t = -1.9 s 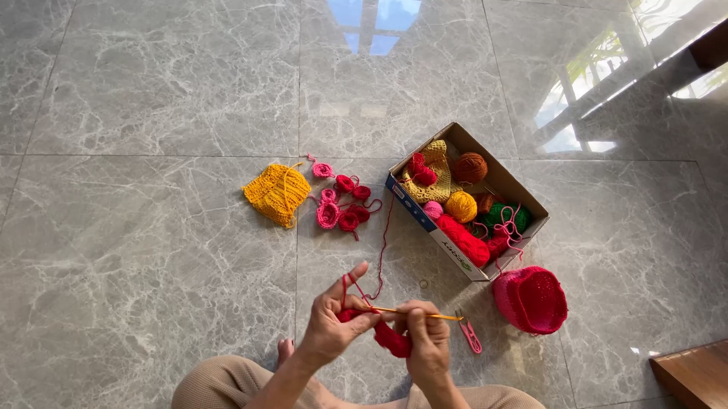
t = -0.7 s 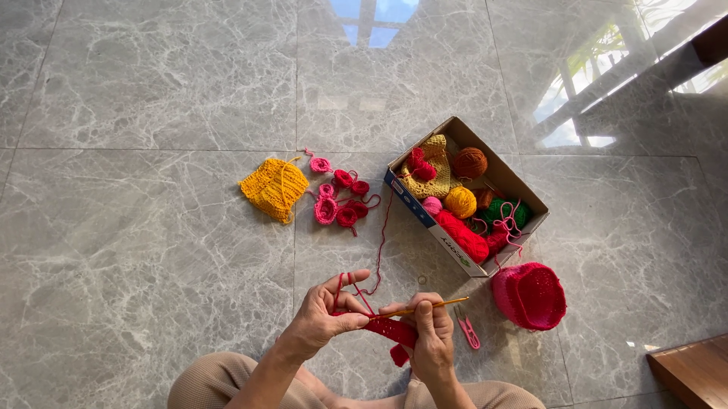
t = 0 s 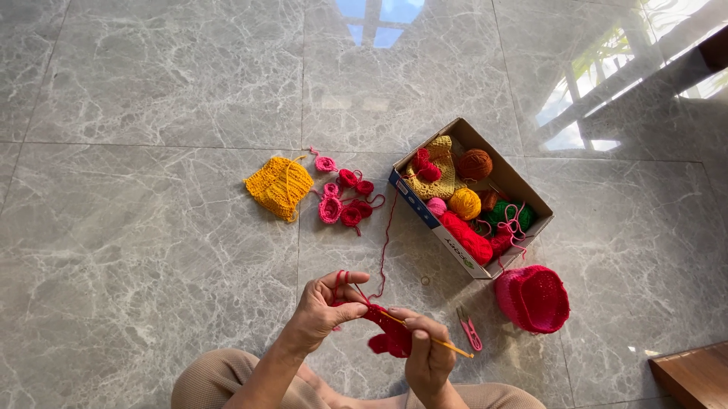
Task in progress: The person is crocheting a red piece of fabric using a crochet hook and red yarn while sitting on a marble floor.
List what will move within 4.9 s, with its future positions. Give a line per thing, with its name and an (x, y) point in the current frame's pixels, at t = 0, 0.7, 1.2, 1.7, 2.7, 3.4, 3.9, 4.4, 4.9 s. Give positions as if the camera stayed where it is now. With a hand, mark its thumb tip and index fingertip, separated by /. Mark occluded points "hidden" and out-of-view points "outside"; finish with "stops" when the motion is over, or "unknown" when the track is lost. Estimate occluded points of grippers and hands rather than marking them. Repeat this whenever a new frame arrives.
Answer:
gold crochet hook: (425, 334) (397, 332) (425, 323) (401, 325) (401, 319) (426, 315) (431, 320) (431, 322) (404, 334)
red crocheted strip with yarn: (387, 328) (366, 317) (381, 329) (370, 325) (386, 319) (386, 325) (386, 325) (386, 324) (374, 315)
left hand: (362, 311)/(367, 279) (381, 319)/(363, 263) (365, 317)/(370, 298) (384, 323)/(362, 265) (384, 323)/(374, 271) (368, 317)/(367, 270) (366, 316)/(364, 269) (366, 317)/(367, 273) (369, 316)/(367, 265)
right hand: (418, 330)/(411, 324) (383, 321)/(382, 311) (420, 322)/(410, 317) (388, 318)/(384, 308) (393, 317)/(391, 303) (432, 314)/(419, 316) (424, 318)/(417, 318) (425, 317)/(417, 319) (388, 326)/(386, 315)

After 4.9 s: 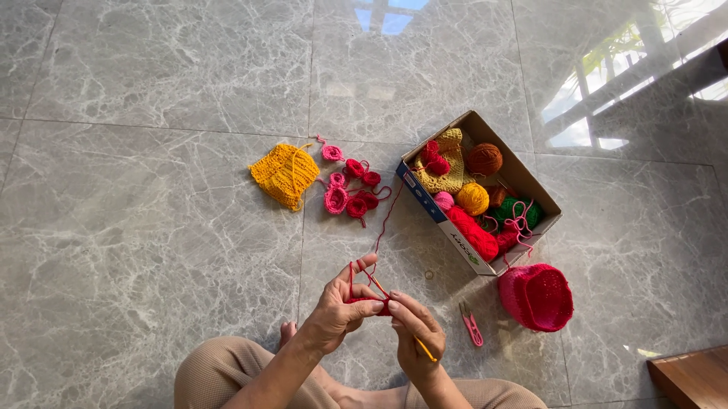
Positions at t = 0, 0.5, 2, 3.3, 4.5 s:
gold crochet hook: (409, 327) (439, 321) (422, 318) (415, 314) (430, 302)
red crocheted strip with yarn: (380, 307) (395, 314) (392, 320) (396, 313) (401, 339)
left hand: (375, 308)/(375, 256) (374, 307)/(373, 257) (399, 313)/(378, 255) (396, 313)/(376, 254) (400, 308)/(382, 320)
right hand: (393, 319)/(391, 307) (436, 317)/(426, 316) (404, 311)/(398, 300) (406, 310)/(401, 297) (418, 300)/(410, 291)

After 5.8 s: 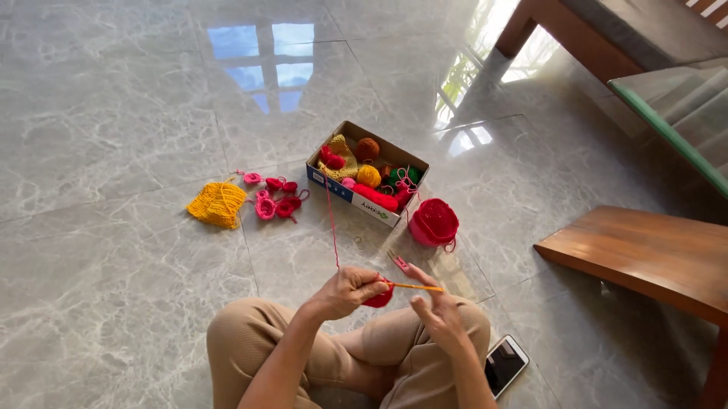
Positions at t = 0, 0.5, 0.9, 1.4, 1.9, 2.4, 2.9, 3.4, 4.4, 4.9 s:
gold crochet hook: (414, 286) (440, 274) (393, 257) (368, 231) (365, 245) (362, 253) (360, 245) (367, 254) (367, 247) (341, 264)
red crocheted strip with yarn: (379, 295) (406, 301) (382, 285) (359, 256) (359, 265) (358, 275) (354, 264) (346, 266) (343, 266) (326, 248)
left hand: (383, 288)/(374, 298) (393, 264)/(401, 244) (322, 251)/(286, 212) (305, 228)/(296, 191) (324, 238)/(313, 203) (319, 241)/(306, 207) (343, 259)/(315, 220) (337, 261)/(332, 230) (327, 267)/(325, 233) (323, 262)/(326, 238)
right hand: (411, 299)/(410, 270) (432, 269)/(427, 267) (378, 259)/(376, 264) (367, 226)/(360, 235) (364, 243)/(359, 249) (367, 245)/(358, 256) (363, 241)/(352, 249) (362, 254)/(353, 251) (359, 247)/(355, 252) (328, 267)/(328, 257)

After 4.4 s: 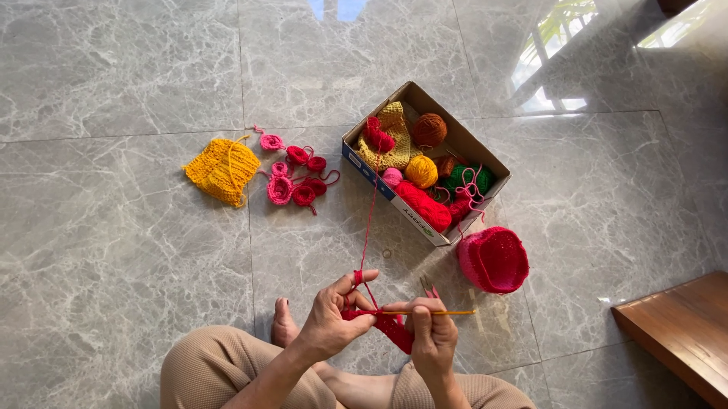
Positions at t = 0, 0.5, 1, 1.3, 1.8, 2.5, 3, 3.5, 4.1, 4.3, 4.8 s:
gold crochet hook: (427, 312) (390, 332) (431, 322) (418, 321) (391, 325) (434, 308) (425, 320) (400, 328) (427, 322) (430, 316) (420, 323)
red crocheted strip with yarn: (390, 328) (374, 300) (390, 335) (387, 328) (367, 311) (390, 332) (385, 334) (367, 323) (363, 324) (360, 304) (360, 316)
left hand: (369, 321)/(376, 273) (366, 318)/(375, 278) (370, 315)/(376, 296) (378, 323)/(382, 277) (382, 320)/(372, 267) (369, 318)/(357, 306) (386, 317)/(356, 256) (390, 325)/(358, 263) (369, 319)/(376, 292) (370, 314)/(365, 256) (370, 324)/(376, 278)
right hand: (416, 308)/(410, 314) (372, 331)/(374, 318) (431, 318)/(416, 320) (410, 318)/(401, 312) (380, 319)/(383, 309) (441, 307)/(425, 311) (423, 317)/(408, 314) (386, 317)/(384, 305) (427, 322)/(414, 316) (434, 314)/(416, 311) (417, 321)/(405, 318)

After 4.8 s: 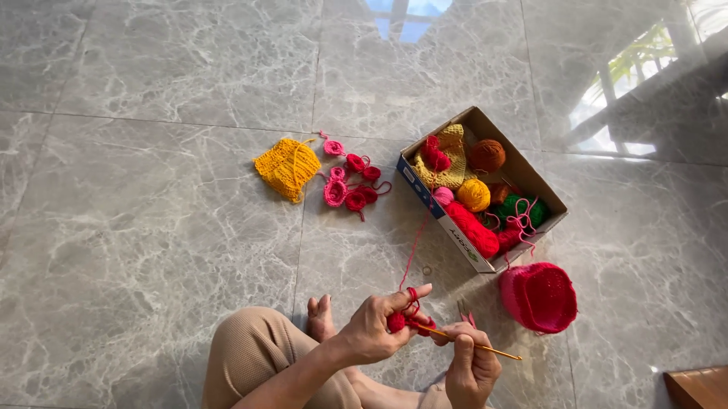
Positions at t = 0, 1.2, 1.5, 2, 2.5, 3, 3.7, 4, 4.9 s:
gold crochet hook: (466, 342) (477, 344) (445, 340) (449, 341) (461, 354) (451, 346) (478, 346) (478, 344) (467, 323)
left hand: (417, 333)/(430, 288) (427, 329)/(398, 254) (431, 333)/(394, 266) (431, 333)/(395, 262) (423, 322)/(389, 256) (434, 338)/(403, 266) (425, 339)/(416, 270) (417, 331)/(417, 268) (418, 328)/(430, 281)
right hand: (463, 339)/(450, 334) (466, 338)/(457, 332) (432, 332)/(431, 322) (436, 337)/(432, 324) (443, 344)/(437, 329) (434, 333)/(431, 322) (477, 345)/(461, 338) (479, 343)/(463, 334) (480, 319)/(462, 323)

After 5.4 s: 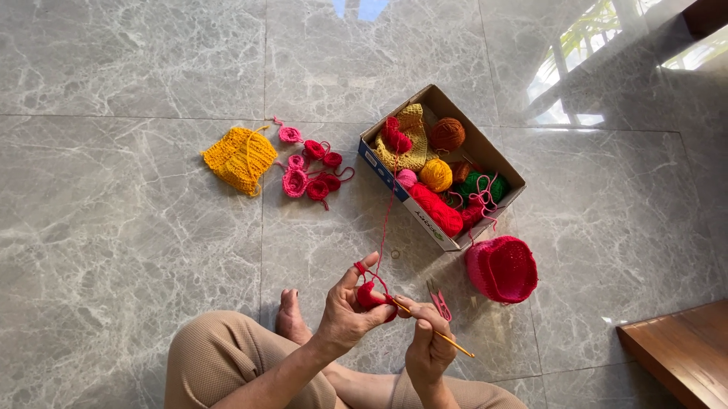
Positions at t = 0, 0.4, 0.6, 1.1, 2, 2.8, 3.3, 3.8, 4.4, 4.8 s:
gold crochet hook: (432, 328) (439, 327) (442, 328) (440, 334) (427, 322) (432, 311) (437, 310) (425, 332) outside outside
red crocheted strip with yarn: (374, 300) (376, 302) (374, 299) (378, 298) (392, 322) (397, 334) (402, 331) (402, 365) outside outside
left hand: (388, 313)/(375, 257) (382, 317)/(390, 263) (381, 312)/(387, 265) (389, 313)/(385, 262) (393, 322)/(375, 252) (395, 328)/(371, 249) (391, 324)/(360, 244) (349, 339)/(330, 352) outside/(314, 378) outside/(267, 386)
right hand: (418, 318)/(411, 310) (428, 320)/(418, 315) (432, 321)/(422, 314) (422, 324)/(417, 313) (423, 321)/(417, 311) (446, 311)/(427, 302) (447, 311)/(430, 301) (440, 330)/(419, 320) outside outside

